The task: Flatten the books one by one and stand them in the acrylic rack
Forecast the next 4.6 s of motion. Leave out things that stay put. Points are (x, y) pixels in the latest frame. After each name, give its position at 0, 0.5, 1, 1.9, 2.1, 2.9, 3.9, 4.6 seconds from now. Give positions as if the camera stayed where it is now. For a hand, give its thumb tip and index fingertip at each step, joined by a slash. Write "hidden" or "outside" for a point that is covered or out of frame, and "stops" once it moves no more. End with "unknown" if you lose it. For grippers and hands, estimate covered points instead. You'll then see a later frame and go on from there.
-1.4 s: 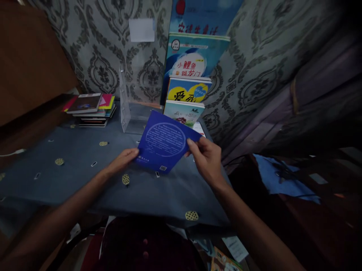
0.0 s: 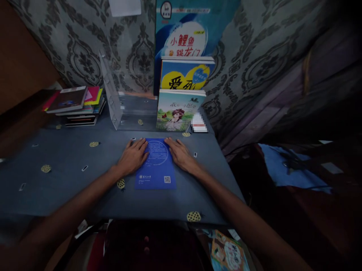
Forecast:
left hand: (148, 151)/(150, 142) (164, 173)/(174, 169) (151, 158)/(157, 153) (139, 146)/(148, 143) (139, 146)/(148, 143) (139, 140)/(142, 133) (119, 132)/(126, 123) (118, 130)/(126, 125)
right hand: (171, 148)/(163, 140) (166, 149)/(162, 138) (164, 152)/(162, 142) (142, 177)/(133, 175) (142, 187)/(132, 185) (165, 138)/(160, 133) (187, 133)/(179, 126) (187, 131)/(178, 126)

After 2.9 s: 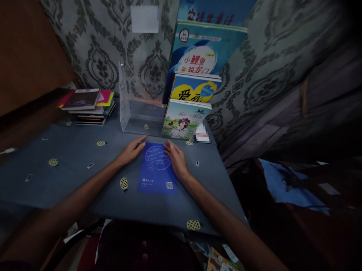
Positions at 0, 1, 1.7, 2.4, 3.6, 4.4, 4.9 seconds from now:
left hand: (145, 143)/(148, 137) (127, 134)/(133, 127) (126, 132)/(133, 128) (151, 154)/(154, 146) (150, 158)/(153, 151) (164, 157)/(169, 152) (158, 155)/(163, 150)
right hand: (170, 144)/(165, 139) (191, 142)/(183, 135) (191, 140)/(183, 134) (160, 157)/(157, 145) (165, 194)/(164, 174) stops

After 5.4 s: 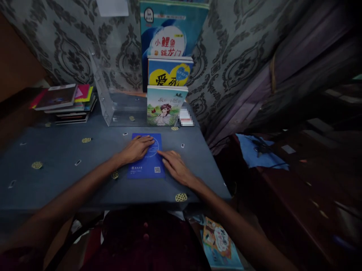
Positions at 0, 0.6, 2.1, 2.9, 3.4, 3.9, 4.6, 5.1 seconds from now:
blue booklet with QR code: (146, 154) (146, 154) (143, 164) (147, 163) (150, 164) (151, 159) stops
left hand: (147, 148)/(155, 143) (150, 179)/(163, 177) (145, 149)/(135, 147) (145, 147)/(145, 143) (147, 139)/(145, 137) (141, 135)/(140, 136) (158, 161)/(165, 159) (158, 172)/(164, 172)
right hand: (163, 161)/(156, 152) (164, 161)/(157, 153) (162, 174)/(159, 175) (155, 160)/(152, 152) (155, 159)/(151, 151) (147, 147)/(144, 139) (163, 145)/(159, 138) (160, 155)/(159, 144)

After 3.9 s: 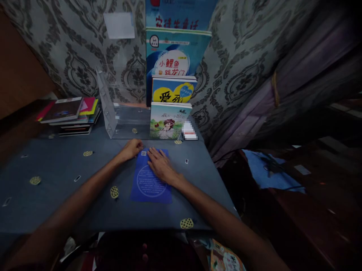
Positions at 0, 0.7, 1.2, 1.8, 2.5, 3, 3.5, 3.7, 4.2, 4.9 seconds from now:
blue booklet with QR code: (152, 174) (152, 173) (152, 174) (151, 174) (163, 153) (169, 127) (168, 122) stops
left hand: (142, 148)/(141, 150) (160, 179)/(167, 176) (161, 192)/(167, 191) (141, 150)/(139, 145) (153, 157)/(154, 153) (151, 130)/(153, 126) (151, 124)/(154, 124) (151, 128)/(152, 128) (152, 125)/(151, 121) (150, 128)/(150, 126)
right hand: (149, 162)/(146, 153) (165, 160)/(161, 151) (163, 171)/(161, 159) (156, 194)/(158, 170) (177, 158)/(173, 157) (183, 133)/(177, 134) (182, 125)/(177, 122) (182, 125)/(179, 125) (184, 124)/(183, 121) unknown

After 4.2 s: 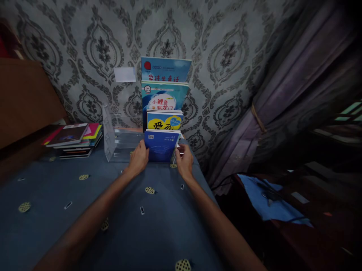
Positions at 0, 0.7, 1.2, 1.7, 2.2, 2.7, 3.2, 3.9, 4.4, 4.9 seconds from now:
left hand: (147, 149)/(146, 145) (146, 152)/(145, 150) (149, 147)/(145, 131) (148, 144)/(152, 127) (150, 144)/(152, 127) (151, 145)/(152, 126) (150, 146)/(153, 125) (149, 148)/(145, 131) stops

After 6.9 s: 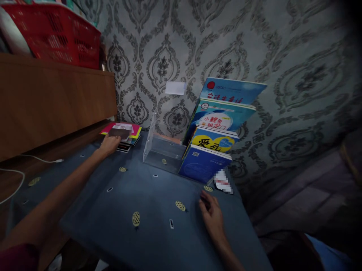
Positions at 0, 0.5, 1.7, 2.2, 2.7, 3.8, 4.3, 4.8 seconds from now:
dark brown book with white strip: (117, 136) (116, 153) (161, 203) (189, 225) (193, 204) (186, 227) (188, 229) (193, 236)
left hand: (117, 142)/(119, 141) (113, 167)/(117, 163) (159, 233)/(168, 224) (185, 210)/(183, 210) (172, 195)/(180, 193) (182, 202)/(188, 199) (196, 209)/(202, 208) outside
right hand: (199, 198)/(198, 190) (199, 199)/(197, 192) (196, 200)/(192, 193) (185, 202)/(177, 193) (194, 206)/(190, 188) (201, 191)/(195, 182) (200, 189)/(193, 183) (197, 191)/(192, 185)

